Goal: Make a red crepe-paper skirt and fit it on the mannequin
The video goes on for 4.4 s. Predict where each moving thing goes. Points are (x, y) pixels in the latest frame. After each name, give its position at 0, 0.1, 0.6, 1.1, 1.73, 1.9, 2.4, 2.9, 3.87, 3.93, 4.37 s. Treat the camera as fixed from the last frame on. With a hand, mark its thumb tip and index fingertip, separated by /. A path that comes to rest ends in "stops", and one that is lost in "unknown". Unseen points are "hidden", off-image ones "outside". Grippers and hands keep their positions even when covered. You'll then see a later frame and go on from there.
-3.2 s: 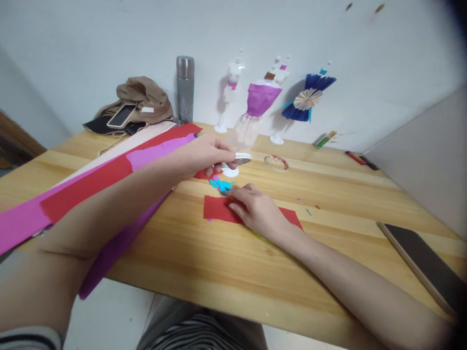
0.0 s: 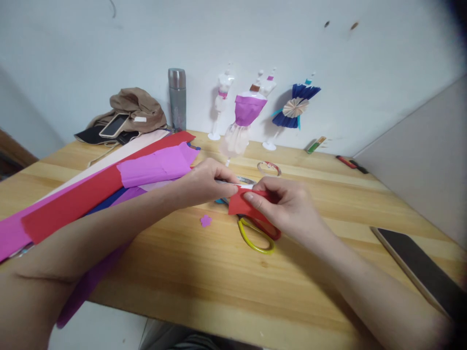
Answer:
white tape roll: (242, 183) (242, 183) (237, 182) (238, 183) (226, 176) (230, 178) (234, 182) (236, 175) (240, 174) stops
left hand: (238, 191)/(239, 198) (236, 191)/(237, 199) (231, 188)/(234, 195) (230, 187)/(233, 193) (219, 180)/(219, 188) (221, 183)/(223, 190) (230, 187)/(231, 194) (232, 185)/(235, 192) (237, 186)/(241, 192) (238, 186)/(241, 192) (239, 188)/(241, 196)
right hand: (245, 193)/(258, 206) (244, 194)/(257, 205) (246, 195)/(246, 200) (255, 181)/(256, 198) unknown

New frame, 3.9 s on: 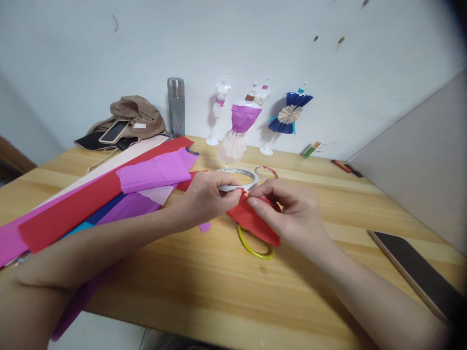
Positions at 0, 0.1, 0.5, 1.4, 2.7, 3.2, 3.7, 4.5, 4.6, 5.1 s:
red crepe-paper piece: (252, 218) (253, 218) (255, 218) (252, 216) (253, 221) (252, 219) (250, 218) (250, 207) (250, 206) (250, 213)
right hand: (249, 197)/(249, 203) (249, 197)/(251, 204) (250, 194)/(259, 206) (251, 194)/(258, 204) (250, 199)/(254, 210) (250, 198)/(254, 209) (250, 199)/(258, 207) (242, 217)/(236, 221) (243, 216)/(237, 220) (267, 187)/(269, 187)

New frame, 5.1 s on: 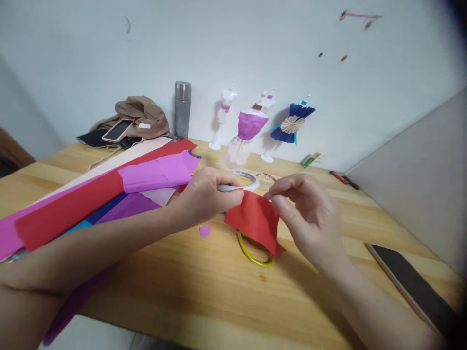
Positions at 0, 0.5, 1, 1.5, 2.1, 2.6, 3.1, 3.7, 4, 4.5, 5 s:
red crepe-paper piece: (255, 220) (261, 229) (260, 232) (263, 231) (263, 233) (262, 233) (264, 230) (256, 228) (266, 213) (268, 210) (257, 221)
white tape roll: (239, 181) (237, 176) (236, 180) (236, 182) (238, 184) (239, 185) (240, 188) (236, 202) (238, 180) (245, 177) (228, 186)
left hand: (237, 192)/(239, 201) (236, 192)/(232, 204) (236, 196)/(231, 206) (235, 197)/(234, 205) (239, 201)/(235, 211) (238, 202)/(234, 212) (240, 207)/(241, 215) (238, 201)/(236, 216) (243, 184)/(235, 181) (249, 206)/(233, 217) (238, 187)/(234, 191)
right hand: (273, 195)/(275, 195) (251, 209)/(256, 210) (247, 208)/(253, 214) (252, 204)/(255, 209) (250, 207)/(254, 213) (251, 204)/(261, 214) (250, 203)/(259, 203) (242, 206)/(244, 211) (253, 189)/(256, 195) (262, 182)/(264, 191) (247, 198)/(250, 205)

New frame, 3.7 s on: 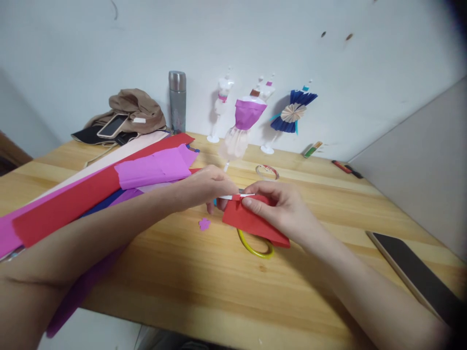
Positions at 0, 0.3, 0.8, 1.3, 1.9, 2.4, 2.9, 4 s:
red crepe-paper piece: (254, 220) (264, 205) (267, 201) (255, 213) (257, 219) (259, 208) (260, 214) (262, 218)
white tape roll: (233, 194) (235, 172) (243, 168) (224, 178) (239, 186) (233, 178) (238, 176) (239, 176)
left hand: (236, 194)/(234, 208) (240, 176)/(232, 173) (247, 198)/(230, 209) (235, 179)/(231, 183) (237, 197)/(224, 207) (234, 190)/(228, 201) (235, 190)/(234, 201) (235, 192)/(227, 202)
right hand: (240, 198)/(242, 203) (250, 180)/(254, 186) (260, 173)/(262, 182) (244, 190)/(248, 197) (245, 197)/(242, 188) (244, 196)/(249, 175) (249, 193)/(263, 200) (248, 195)/(254, 205)

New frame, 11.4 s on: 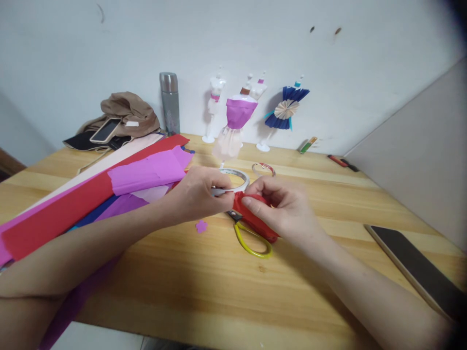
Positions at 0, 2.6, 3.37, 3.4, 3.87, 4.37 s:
red crepe-paper piece: (253, 215) (250, 216) (256, 200) (256, 200) (252, 202) (240, 222)
white tape roll: hidden hidden (234, 169) (234, 169) (230, 174) (228, 195)
right hand: (239, 198)/(249, 204) (238, 195)/(233, 202) (251, 177)/(252, 183) (251, 177)/(252, 182) (245, 182)/(247, 187) (235, 203)/(229, 209)

